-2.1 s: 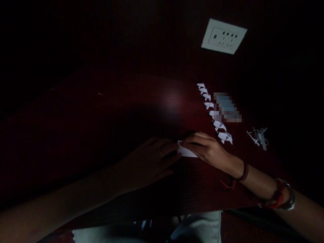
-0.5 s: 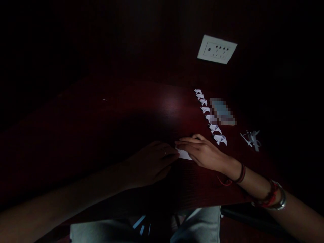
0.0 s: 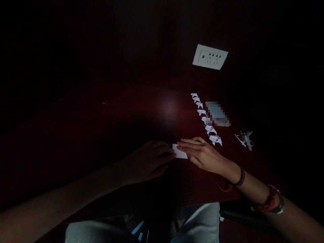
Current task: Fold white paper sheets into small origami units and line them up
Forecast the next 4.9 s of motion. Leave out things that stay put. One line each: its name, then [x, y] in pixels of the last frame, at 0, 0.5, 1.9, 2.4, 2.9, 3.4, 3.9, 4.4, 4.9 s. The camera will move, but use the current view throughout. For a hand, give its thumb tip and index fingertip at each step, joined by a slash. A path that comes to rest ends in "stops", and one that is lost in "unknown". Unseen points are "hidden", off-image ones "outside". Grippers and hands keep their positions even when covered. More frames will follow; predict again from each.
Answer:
white folded paper sheet: [180, 151] [181, 153] [184, 149] [181, 153] [179, 149] [180, 145] [181, 144] [185, 141] [183, 145]
left hand: [168, 167]/[177, 158] [169, 146]/[175, 140] [177, 139]/[179, 140] [174, 142]/[175, 143] [175, 140]/[176, 144] [175, 141]/[178, 142] [176, 138]/[178, 141] [176, 140]/[176, 142] [170, 137]/[174, 132]
right hand: [190, 156]/[177, 150] [182, 152]/[176, 143] [188, 142]/[184, 141] [186, 149]/[180, 147] [185, 153]/[178, 149] [183, 142]/[179, 140] [184, 141]/[182, 143] [188, 133]/[185, 136] [182, 138]/[181, 140]

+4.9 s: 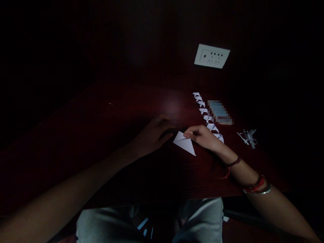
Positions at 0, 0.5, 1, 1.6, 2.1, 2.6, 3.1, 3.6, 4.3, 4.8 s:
white folded paper sheet: [184, 142] [182, 144] [180, 145] [178, 146] [177, 147] [177, 149] [178, 150] [178, 150] [177, 148] [173, 147]
left hand: [171, 134]/[175, 130] [174, 148]/[180, 145] [171, 158]/[177, 153] [172, 159]/[178, 148] [170, 160]/[178, 149] [169, 158]/[178, 149] [168, 154]/[179, 147] [167, 155]/[178, 147] [166, 153]/[177, 147] [169, 150]/[169, 142]
right hand: [184, 135]/[182, 137] [190, 141]/[188, 132] [186, 143]/[187, 140] [186, 144]/[181, 144] [185, 156]/[176, 153] [184, 156]/[177, 155] [189, 154]/[178, 150] [186, 150]/[177, 148] [192, 154]/[184, 152] [179, 147]/[175, 144]

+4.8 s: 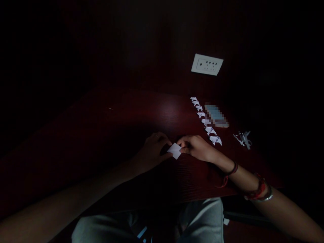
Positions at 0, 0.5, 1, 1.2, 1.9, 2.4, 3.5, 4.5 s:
white folded paper sheet: [175, 151] [172, 146] [171, 140] [171, 139] [178, 131] [179, 129] [170, 134] [169, 142]
left hand: [171, 154]/[171, 145] [170, 145]/[174, 138] [168, 136]/[170, 134] [163, 141]/[166, 131] [167, 148]/[173, 148] [173, 141]/[173, 142] [168, 140]/[165, 120] [164, 134]/[168, 131]
right hand: [181, 150]/[176, 147] [181, 132]/[177, 132] [177, 136]/[175, 134] [181, 131]/[181, 132] [185, 123]/[186, 124] [187, 124]/[188, 125] [177, 130]/[177, 121] [173, 132]/[170, 132]

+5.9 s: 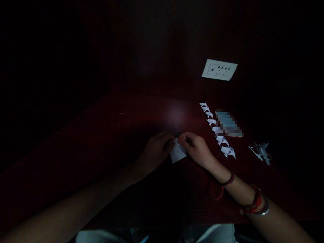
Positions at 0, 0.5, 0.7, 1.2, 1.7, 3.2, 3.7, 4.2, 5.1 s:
white folded paper sheet: [178, 151] [177, 154] [177, 154] [174, 152] [177, 154] [173, 143] [178, 143] stops
left hand: [174, 143]/[177, 141] [175, 143]/[177, 143] [175, 143]/[176, 143] [174, 140]/[173, 140] [175, 145]/[176, 141] [164, 138]/[168, 134] [170, 146]/[173, 141] [175, 150]/[174, 140] [177, 149]/[177, 137]
right hand: [180, 140]/[179, 143] [180, 142]/[180, 143] [179, 141]/[177, 139] [178, 142]/[176, 141] [179, 141]/[175, 142] [181, 145]/[182, 130] [188, 141]/[189, 137] [184, 143]/[187, 132] [181, 142]/[180, 131]

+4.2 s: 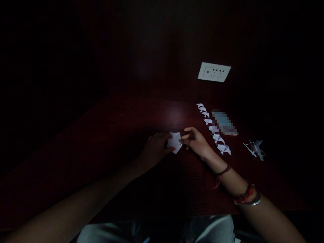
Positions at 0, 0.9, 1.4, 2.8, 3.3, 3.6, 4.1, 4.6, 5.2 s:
white folded paper sheet: [175, 142] [175, 142] [175, 142] [173, 145] [173, 145] [172, 146] [169, 142] [172, 134] [174, 128]
left hand: [173, 149]/[172, 139] [175, 148]/[175, 136] [175, 148]/[175, 135] [171, 142]/[174, 134] [170, 141]/[173, 140] [170, 140]/[173, 139] [168, 138]/[169, 139] [170, 137]/[173, 134] [172, 136]/[174, 133]
right hand: [182, 141]/[184, 131] [179, 141]/[177, 130] [180, 140]/[175, 134] [180, 141]/[177, 140] [179, 142]/[175, 141] [179, 142]/[175, 141] [176, 141]/[173, 141] [177, 136]/[174, 135] [179, 134]/[176, 134]

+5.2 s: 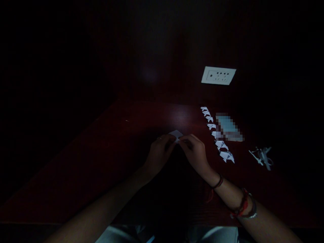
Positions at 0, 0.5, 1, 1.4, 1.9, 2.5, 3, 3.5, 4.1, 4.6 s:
white folded paper sheet: [176, 136] [175, 137] [176, 137] [177, 139] [177, 142] [178, 145] [179, 149] [180, 150] stops
left hand: [174, 143]/[176, 140] [174, 143]/[176, 143] [172, 144]/[177, 141] [176, 143]/[178, 135] [178, 146]/[178, 139] [176, 146]/[178, 141] [178, 145]/[177, 141] [178, 148]/[177, 141] [175, 149]/[176, 148] [173, 149]/[178, 147]
right hand: [181, 142]/[178, 142] [179, 143]/[177, 143] [182, 142]/[180, 134] [183, 141]/[178, 137] [183, 141]/[179, 136] [182, 143]/[181, 143] [182, 143]/[179, 145] [182, 143]/[180, 144] [182, 144]/[180, 143] [181, 146]/[177, 144]

